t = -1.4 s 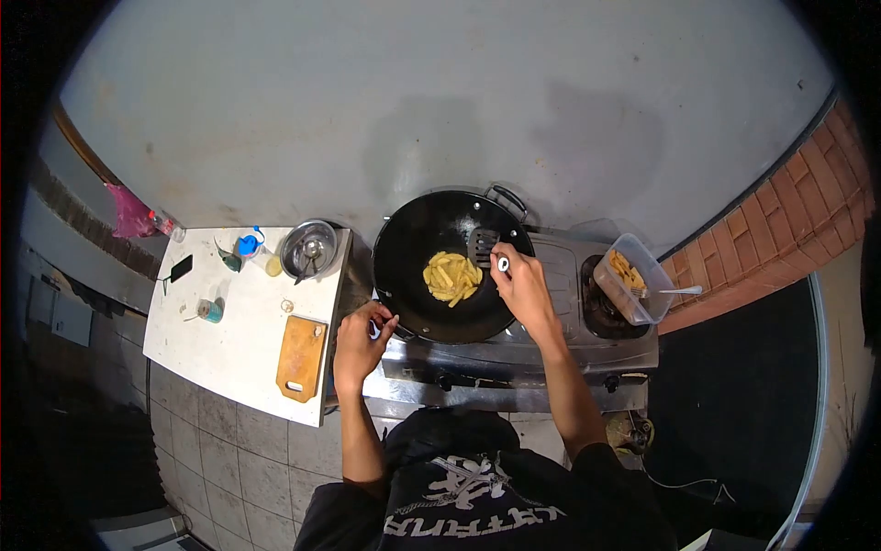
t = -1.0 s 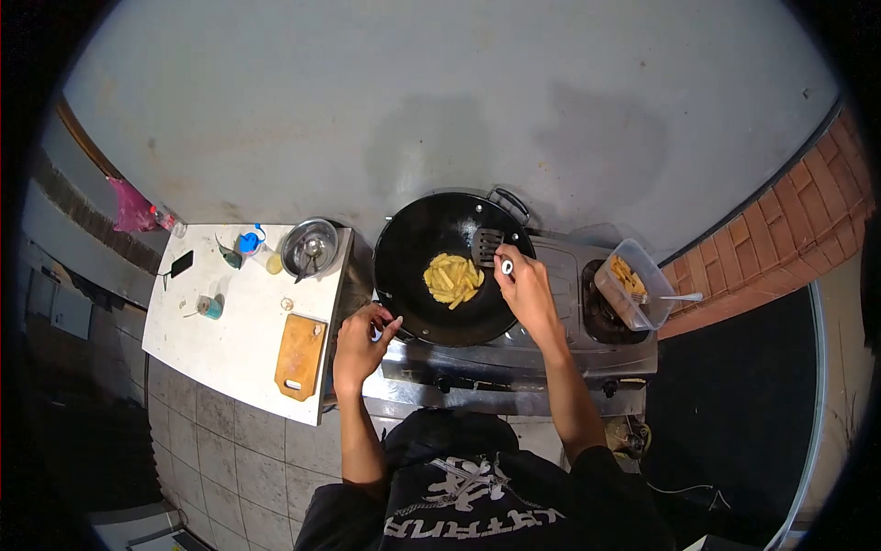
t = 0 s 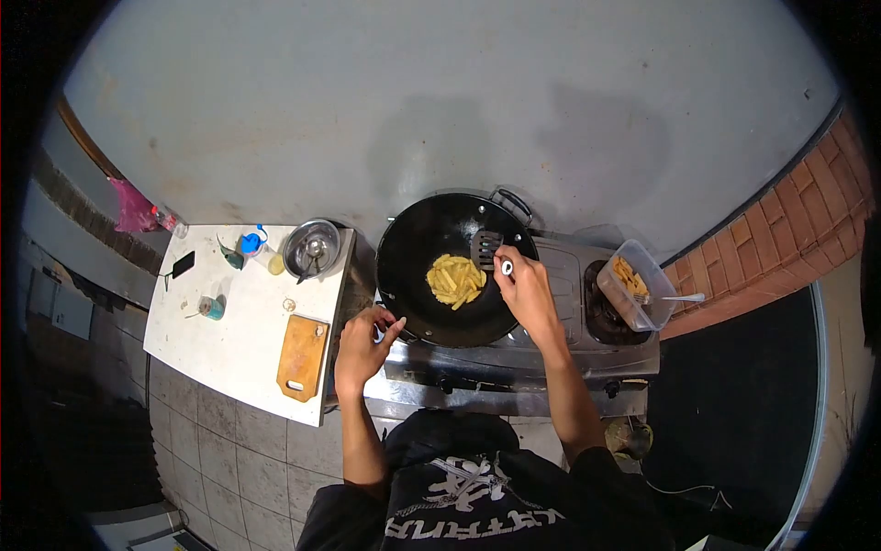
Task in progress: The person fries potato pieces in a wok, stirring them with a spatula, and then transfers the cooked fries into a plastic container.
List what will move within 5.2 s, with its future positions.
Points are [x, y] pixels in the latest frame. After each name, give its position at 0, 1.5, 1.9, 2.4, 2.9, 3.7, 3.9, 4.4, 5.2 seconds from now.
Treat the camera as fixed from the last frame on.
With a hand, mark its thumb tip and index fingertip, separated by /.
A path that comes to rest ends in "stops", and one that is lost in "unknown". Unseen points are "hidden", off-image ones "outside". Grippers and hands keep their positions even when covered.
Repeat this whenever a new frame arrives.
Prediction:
right hand: [497, 264]/[499, 253] [501, 268]/[503, 253] [500, 269]/[502, 256] [506, 263]/[508, 256] [504, 237]/[516, 241] [496, 271]/[496, 258] [494, 278]/[493, 264] [504, 272]/[505, 259] [506, 266]/[508, 262]

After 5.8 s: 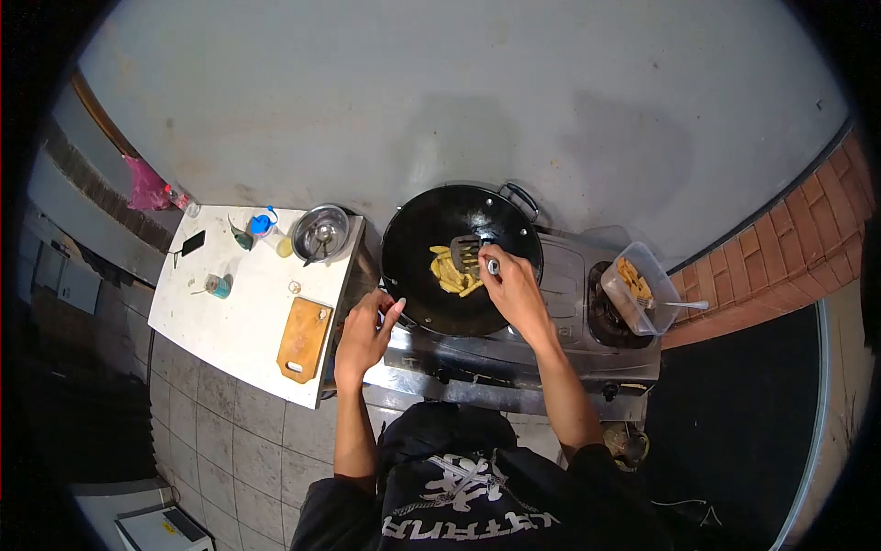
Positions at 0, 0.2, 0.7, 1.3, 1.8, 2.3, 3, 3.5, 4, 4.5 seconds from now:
slotted metal spatula: [474, 256] [468, 256] [465, 266] [470, 268] [486, 260] [488, 250] [500, 256] [493, 261] [487, 263] [475, 256]
pile of yellow potato fries: [454, 273] [454, 274] [445, 276] [453, 271] [461, 266] [464, 267] [450, 267] [446, 266] [440, 265] [430, 257]
right hand: [483, 263]/[485, 255] [478, 263]/[479, 254] [472, 271]/[474, 260] [480, 275]/[480, 264] [496, 252]/[497, 250] [506, 227]/[506, 233] [509, 229]/[514, 233] [507, 237]/[510, 242] [511, 236]/[510, 246] [498, 233]/[495, 241]

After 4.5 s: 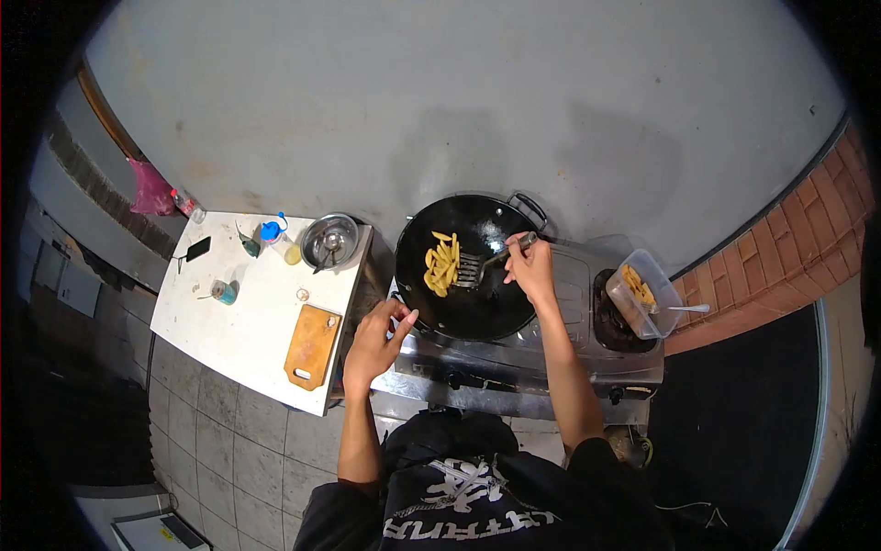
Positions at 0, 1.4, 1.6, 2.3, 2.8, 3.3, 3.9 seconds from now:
slotted metal spatula: [487, 263] [507, 255] [525, 267] [485, 249] [481, 240] [518, 256] [488, 249]
pile of yellow potato fries: [442, 264] [460, 276] [466, 275] [442, 264] [459, 278] [466, 273] [444, 267]
right hand: [510, 241]/[506, 249] [530, 236]/[528, 243] [538, 241]/[540, 249] [503, 235]/[500, 238] [500, 230]/[500, 232] [535, 241]/[535, 246] [514, 232]/[510, 238]

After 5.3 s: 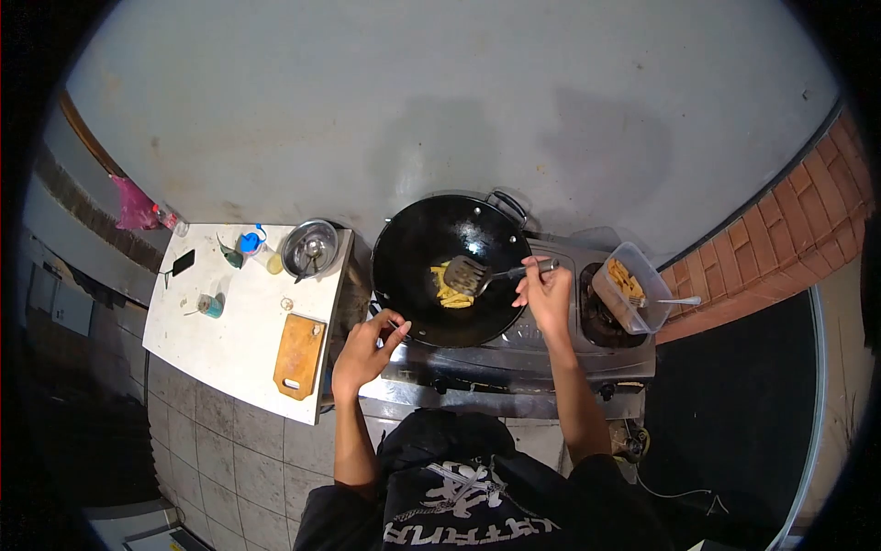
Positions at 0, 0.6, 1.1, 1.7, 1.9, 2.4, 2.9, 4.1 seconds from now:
slotted metal spatula: [490, 275] [479, 285] [474, 284] [475, 279] [493, 273] [481, 285] [474, 285] [488, 271]
left hand: [409, 326]/[400, 323] [409, 331]/[401, 328] [410, 337]/[403, 333] [414, 338]/[405, 335] [409, 341]/[401, 339] [393, 323]/[376, 335] stops
right hand: [526, 260]/[520, 265] [509, 268]/[504, 275] [504, 272]/[500, 278] [502, 264]/[497, 273] [519, 261]/[513, 268] [507, 269]/[504, 278] [502, 274]/[497, 281] [513, 267]/[508, 269]

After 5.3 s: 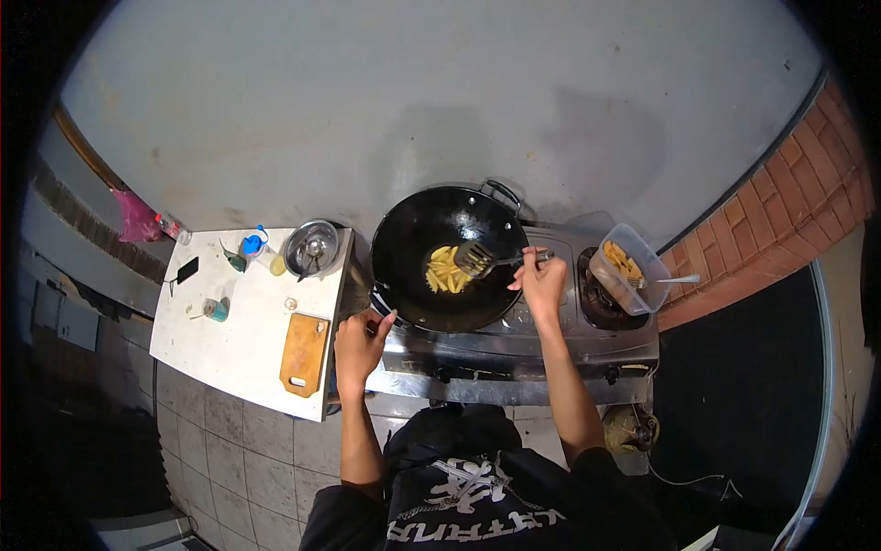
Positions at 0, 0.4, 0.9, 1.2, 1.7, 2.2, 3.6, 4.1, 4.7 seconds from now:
slotted metal spatula: [493, 260] [484, 265] [492, 260] [493, 248] [484, 247] [479, 245] [480, 244] [489, 243] [503, 254]
left hand: [395, 314]/[379, 328] [393, 313]/[377, 327] [395, 311]/[379, 324] [394, 310]/[379, 323] [396, 307]/[380, 321] [396, 305]/[377, 322] [396, 307]/[378, 325] [394, 311]/[377, 326] [442, 376]/[427, 381]
right hand: [525, 248]/[519, 253] [517, 246]/[510, 255] [517, 246]/[513, 254] [512, 244]/[510, 246] [500, 255]/[501, 249] [491, 254]/[492, 245] [494, 251]/[496, 245] [503, 249]/[505, 247] [527, 254]/[523, 252]

